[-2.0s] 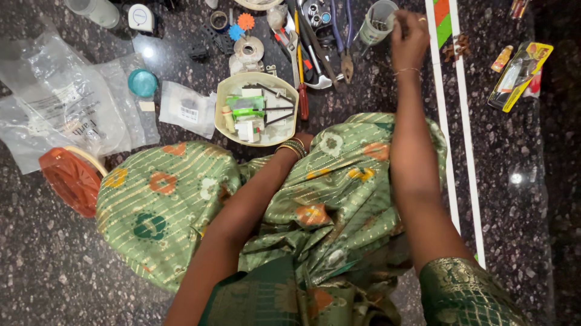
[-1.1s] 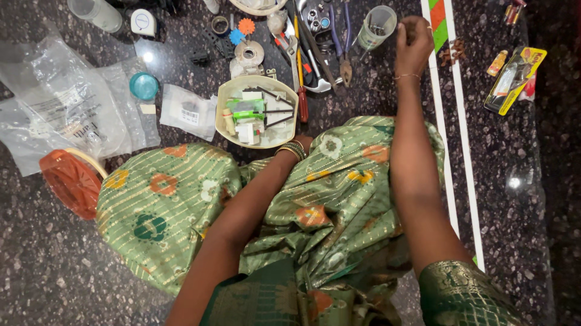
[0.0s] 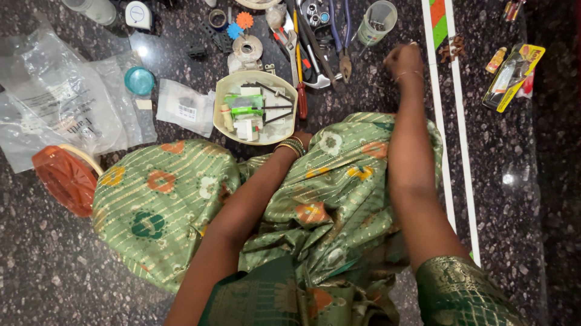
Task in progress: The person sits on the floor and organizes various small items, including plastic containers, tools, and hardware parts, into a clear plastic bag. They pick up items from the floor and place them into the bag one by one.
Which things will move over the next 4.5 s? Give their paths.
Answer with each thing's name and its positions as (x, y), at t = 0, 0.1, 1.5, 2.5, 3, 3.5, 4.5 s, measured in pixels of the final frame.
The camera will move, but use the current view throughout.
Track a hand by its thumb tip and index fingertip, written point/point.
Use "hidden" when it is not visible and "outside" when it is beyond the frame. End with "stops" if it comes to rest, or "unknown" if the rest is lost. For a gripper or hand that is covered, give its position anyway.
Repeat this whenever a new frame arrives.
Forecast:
right hand: (387, 60)/(391, 57) (393, 45)/(394, 45) (386, 54)/(389, 51) (399, 87)/(415, 89) (383, 88)/(394, 75) (387, 78)/(395, 62) (388, 80)/(393, 72)

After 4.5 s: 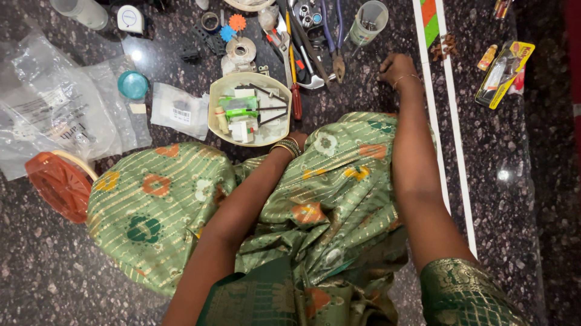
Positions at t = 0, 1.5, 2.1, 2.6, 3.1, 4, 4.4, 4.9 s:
right hand: (379, 79)/(384, 72) (369, 78)/(377, 77) (376, 72)/(393, 67) (388, 26)/(392, 25) (373, 68)/(372, 63) (363, 75)/(371, 68) (369, 70)/(372, 65) (363, 41)/(368, 26)

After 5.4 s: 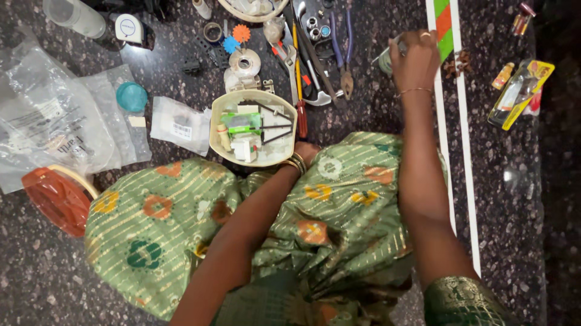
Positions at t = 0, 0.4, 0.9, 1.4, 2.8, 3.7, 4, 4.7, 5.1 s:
clear plastic jar with green label: (392, 56) (370, 58) stops
cream plastic tub of small parts: (253, 128) (253, 128) (253, 128) (253, 128) (244, 124) (352, 89) (389, 92) (403, 100) (401, 115)
left hand: (321, 156)/(318, 155) (325, 157)/(324, 156) (330, 155)/(329, 154) (327, 153)/(326, 152) (312, 139)/(311, 131) (307, 152)/(306, 148) (306, 153)/(304, 149) (304, 142)/(304, 136) (312, 157)/(313, 146)
right hand: (391, 45)/(397, 40) (358, 5)/outside unknown

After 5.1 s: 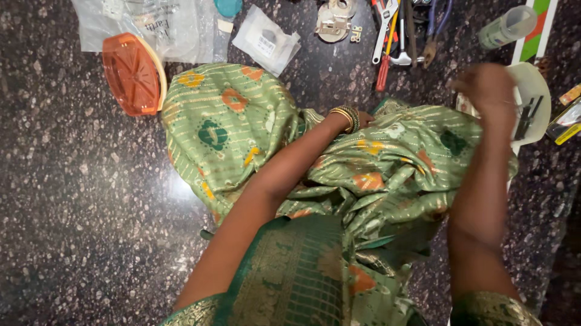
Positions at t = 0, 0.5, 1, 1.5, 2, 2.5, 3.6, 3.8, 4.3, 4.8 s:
small plastic bag with barcode: (266, 40) (266, 40) (272, 45) (268, 46) (274, 49) (272, 47) (274, 68) (284, 85) stops
left hand: (375, 128)/(377, 120) (357, 112)/(356, 107) (277, 51)/(267, 40) (286, 58)/(278, 24) (297, 75)/(310, 56) (308, 63)/(306, 51) (315, 76)/(317, 73) (303, 23)/(306, 16) outside outside
right hand: (451, 89)/(460, 87) (348, 92)/(353, 89) (345, 101)/(350, 99) (344, 102)/(349, 99) (342, 104)/(349, 101) (343, 101)/(348, 99) (344, 97)/(349, 96) (341, 92)/(347, 91) (349, 92)/(359, 96) (510, 86)/(516, 86)

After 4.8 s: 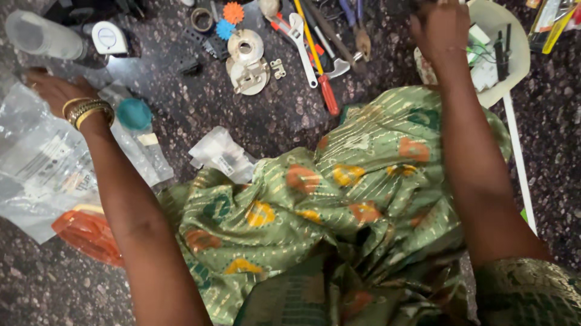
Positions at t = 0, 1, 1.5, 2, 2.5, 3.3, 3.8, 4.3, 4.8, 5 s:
plain translucent plastic jar: (45, 36) (129, 48) (414, 41) (441, 33) (437, 37) stops
left hand: (78, 78)/(17, 64) (147, 62)/(93, 46) (416, 65)/(417, 17) (444, 55)/(438, 3) (476, 107)/(458, 73) (482, 94)/(453, 80) (482, 92)/(452, 78) (480, 92)/(450, 79) stops

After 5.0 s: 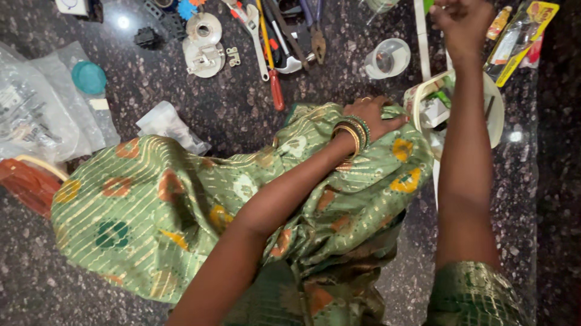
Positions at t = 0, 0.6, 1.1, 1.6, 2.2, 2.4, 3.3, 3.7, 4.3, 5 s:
left hand: (407, 121)/(388, 104) (403, 121)/(385, 101) (404, 121)/(384, 100) (406, 121)/(387, 102) (408, 121)/(389, 103) (408, 121)/(390, 104) (408, 121)/(389, 102) (410, 122)/(392, 104) (409, 120)/(390, 103) (384, 117)/(368, 103)
right hand: (432, 16)/(434, 10) (453, 4)/outside (431, 7)/(427, 5) (430, 14)/(434, 10) (407, 51)/(397, 35) (428, 32)/(426, 22) (425, 42)/(426, 40) (428, 29)/(430, 23) (435, 42)/(429, 30) (403, 36)/(412, 31)

